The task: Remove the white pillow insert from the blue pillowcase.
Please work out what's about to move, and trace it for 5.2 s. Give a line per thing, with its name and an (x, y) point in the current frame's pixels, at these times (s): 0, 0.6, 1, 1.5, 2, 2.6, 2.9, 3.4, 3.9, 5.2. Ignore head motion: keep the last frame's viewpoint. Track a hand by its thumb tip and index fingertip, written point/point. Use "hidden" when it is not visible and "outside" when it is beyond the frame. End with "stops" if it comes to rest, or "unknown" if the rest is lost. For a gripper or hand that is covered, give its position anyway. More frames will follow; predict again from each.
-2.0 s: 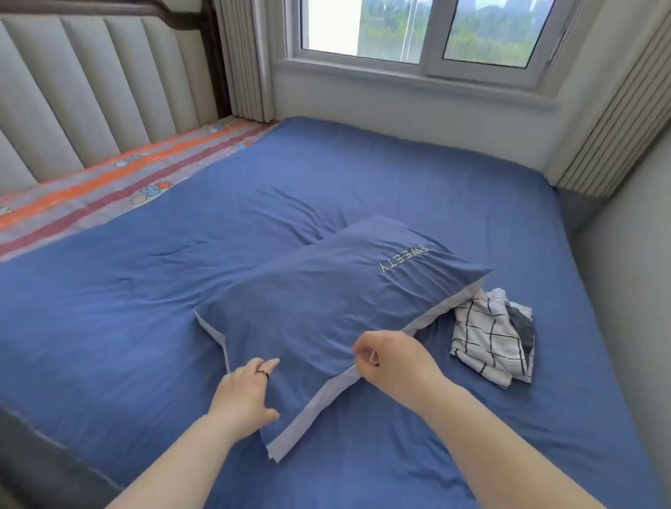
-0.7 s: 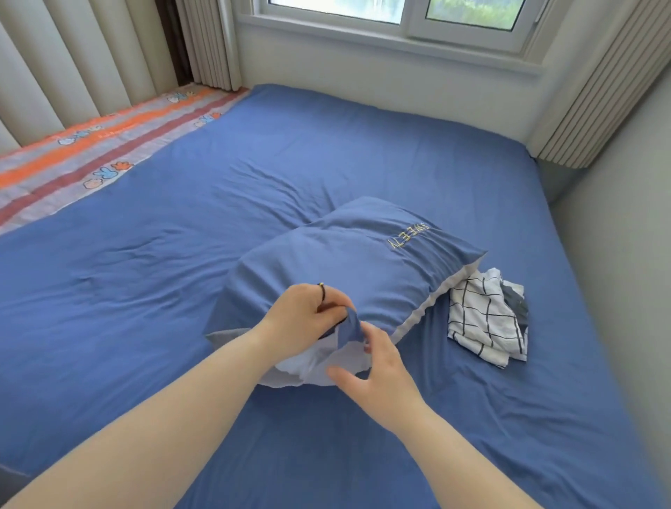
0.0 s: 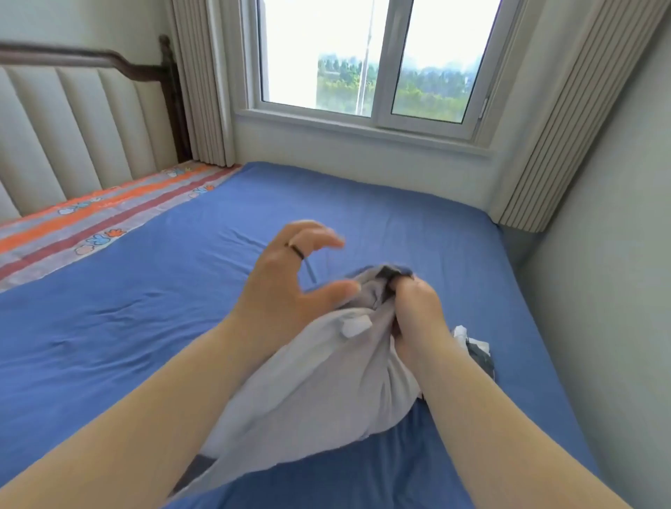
blue and light gray pillowcase: (325, 394) (337, 397) (394, 360) (364, 399) (349, 364) (372, 346) (386, 366) (439, 356) (433, 375) (502, 400)
white pillow insert: (294, 367) (346, 327) (303, 310) (364, 325) (416, 305) (507, 346) (509, 333) (582, 339) (589, 399) outside
left hand: (361, 278)/(354, 250) (354, 278)/(340, 311) (228, 174)/(208, 234) (401, 195)/(390, 225) (311, 272)/(305, 260) (357, 238)/(356, 257) (329, 259)/(328, 272) (433, 267)/(435, 281) (413, 304)/(413, 297) (512, 386)/(502, 347)
right hand: (386, 279)/(376, 273) (368, 286)/(380, 304) (415, 308)/(416, 331) (351, 272)/(365, 265) (498, 247)/(503, 232) (415, 309)/(431, 304) (495, 282)/(494, 296) (508, 271)/(546, 242) (604, 323)/(621, 335) (664, 454)/(649, 425)

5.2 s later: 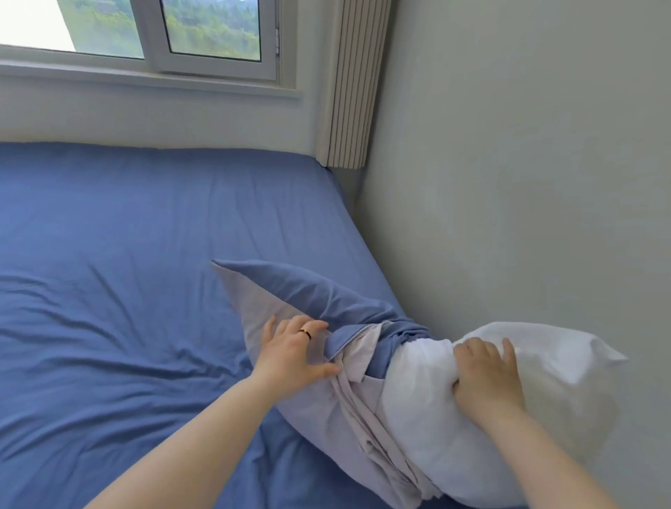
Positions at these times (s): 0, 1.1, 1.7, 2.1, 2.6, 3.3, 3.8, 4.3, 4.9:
blue and light gray pillowcase: (335, 378) (200, 438) (180, 431) (179, 425) (181, 436) (176, 443) (136, 454) (129, 468) (176, 459)
white pillow insert: (493, 415) (380, 359) (370, 358) (377, 359) (376, 360) (372, 365) (363, 374) (344, 375) (338, 363)
left hand: (340, 361)/(326, 319) (184, 388)/(188, 347) (66, 330)/(74, 344) outside (113, 340)/(96, 353) (16, 371)/outside outside outside (207, 350)/(185, 353)
right hand: (461, 366)/(449, 341) (309, 360)/(302, 368) (308, 336)/(308, 358) (314, 325)/(308, 351) (305, 335)/(295, 334) (302, 328)/(297, 335) (327, 318)/(317, 330) (292, 334)/(284, 324) (211, 384)/(222, 387)

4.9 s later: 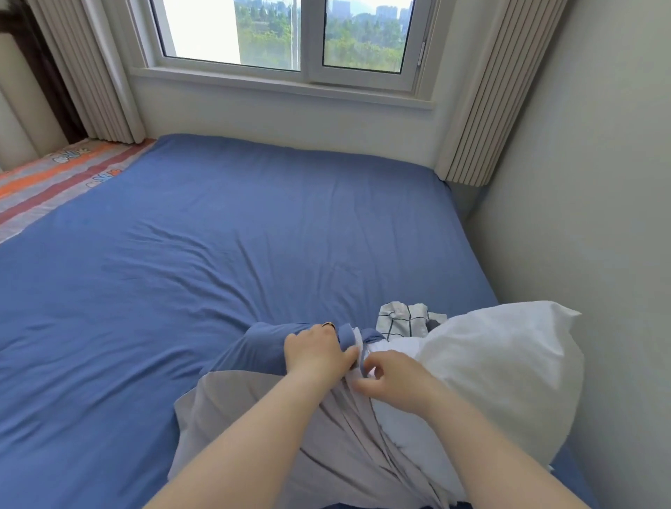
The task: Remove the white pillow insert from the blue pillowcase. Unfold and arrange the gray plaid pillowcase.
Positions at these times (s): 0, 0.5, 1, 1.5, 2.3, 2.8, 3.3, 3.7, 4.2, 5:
blue and light gray pillowcase: (315, 430) (305, 436) (282, 432) (295, 437) (259, 349) (307, 386) (245, 394) (228, 367) (127, 355) (109, 397)
white pillow insert: (488, 394) (492, 403) (444, 410) (479, 419) (412, 391) (476, 455) (484, 432) (449, 408) (407, 394) (398, 400)
left hand: (350, 340)/(329, 337) (302, 341)/(292, 342) (219, 361)/(211, 385) (285, 333)/(274, 361) (198, 282)/(190, 313) (312, 344)/(307, 343) (164, 315)/(153, 312) (125, 259)/(115, 261) (29, 289)/(13, 292) (308, 337)/(304, 320)
right hand: (354, 373)/(362, 379) (380, 350)/(386, 360) (479, 335)/(507, 359) (318, 350)/(348, 292) (517, 288)/(528, 275) (361, 373)/(386, 323) (501, 311)/(527, 334) (462, 289)/(474, 309) (400, 286)/(417, 316) (374, 327)/(387, 296)

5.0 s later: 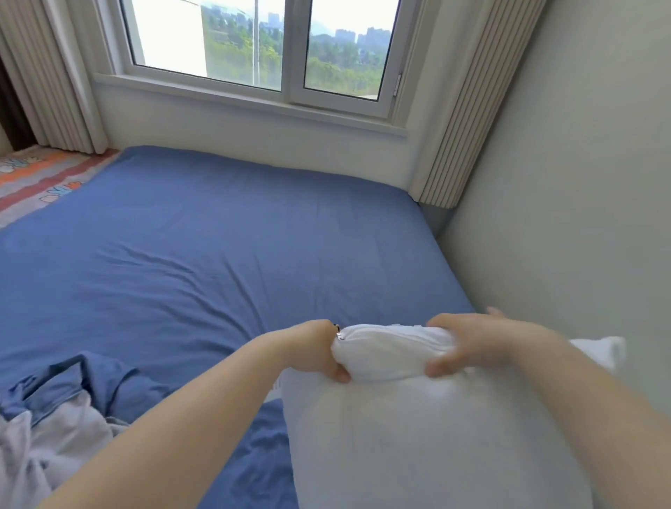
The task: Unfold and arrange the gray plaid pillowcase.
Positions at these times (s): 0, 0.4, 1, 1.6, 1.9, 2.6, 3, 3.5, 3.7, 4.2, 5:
white pillow insert: (435, 430) (404, 303) (284, 390) (270, 406) stops
gray plaid pillowcase: (417, 376) (417, 376) (417, 376) (417, 376) (417, 376) (440, 370) (478, 411) (463, 495) (464, 494) (531, 425) (411, 388)
left hand: (349, 374)/(341, 356) (306, 168)/(294, 167) outside (315, 430)/(301, 393) (319, 405)/(303, 412) (370, 388)/(360, 362) (461, 453)/(456, 424) (451, 469)/(458, 461) (439, 472)/(435, 475) (419, 409)/(413, 406) (256, 368)/(270, 369)
right hand: (422, 363)/(421, 330) (463, 138)/(470, 133) outside/(357, 473) (306, 447)/(315, 407) (369, 432)/(382, 401) (443, 385)/(428, 387) (508, 428)/(487, 434) (448, 484)/(440, 496) (480, 432)/(486, 435) (630, 311)/(626, 303) (526, 408)/(536, 408)

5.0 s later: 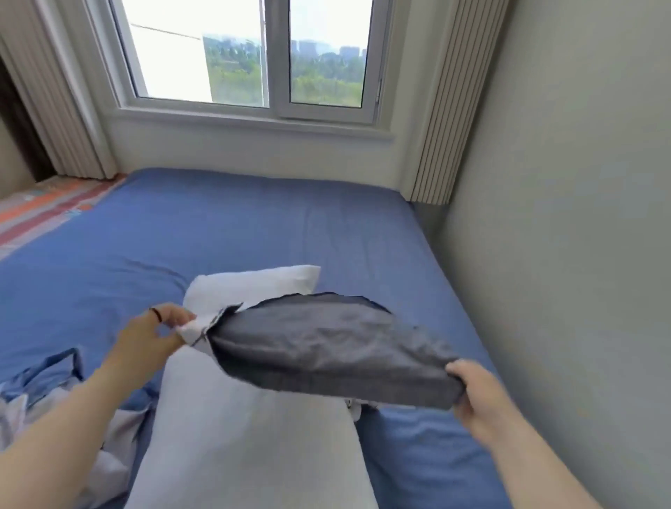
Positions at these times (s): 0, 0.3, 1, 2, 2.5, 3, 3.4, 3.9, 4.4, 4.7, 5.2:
gray plaid pillowcase: (330, 352) (289, 447) (288, 422) (414, 405) (437, 169) (464, 334) (464, 434) outside (457, 491) (451, 454) (460, 460)
left hand: (187, 335)/(190, 331) (152, 452)/(152, 451) (177, 391)/(187, 388) (325, 341)/(331, 344) (323, 127)/(333, 123) (351, 346)/(355, 341) (377, 480)/(377, 482) outside outside/(411, 505) (397, 462)/(384, 457) (420, 479)/(422, 472)
right hand: (442, 367)/(443, 364) outside (349, 464)/(350, 477) (499, 405)/(492, 403) (573, 120)/(576, 107) (551, 350)/(547, 350) (592, 501)/(583, 497) outside outside (530, 491)/(530, 489) (498, 492)/(488, 483)

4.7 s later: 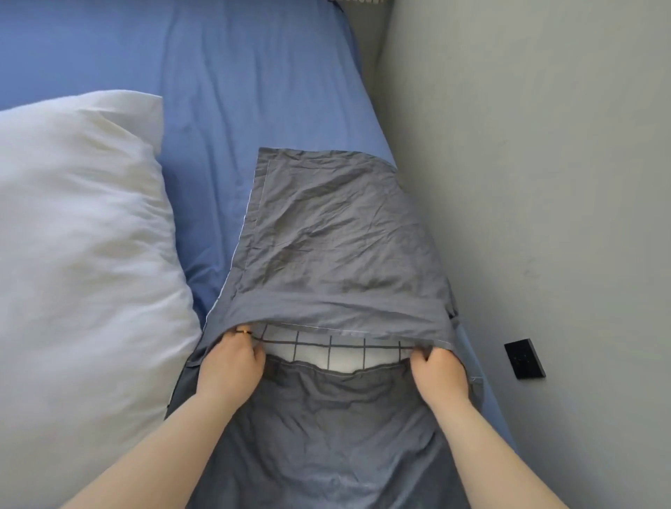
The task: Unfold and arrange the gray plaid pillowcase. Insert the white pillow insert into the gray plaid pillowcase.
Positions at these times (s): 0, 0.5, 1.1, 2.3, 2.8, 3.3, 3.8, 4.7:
white pillow insert: (79, 283) (79, 283) (79, 283) (79, 283) (54, 251) outside outside outside
gray plaid pillowcase: (330, 320) (338, 326) (427, 268) stops
left hand: (255, 342)/(242, 337) (277, 359)/(288, 348) outside (16, 254)/(1, 217) outside outside outside outside
right hand: (418, 345)/(421, 340) (377, 354)/(372, 344) (268, 328)/(265, 316) (63, 214)/(75, 186) (67, 174)/(113, 148) unknown

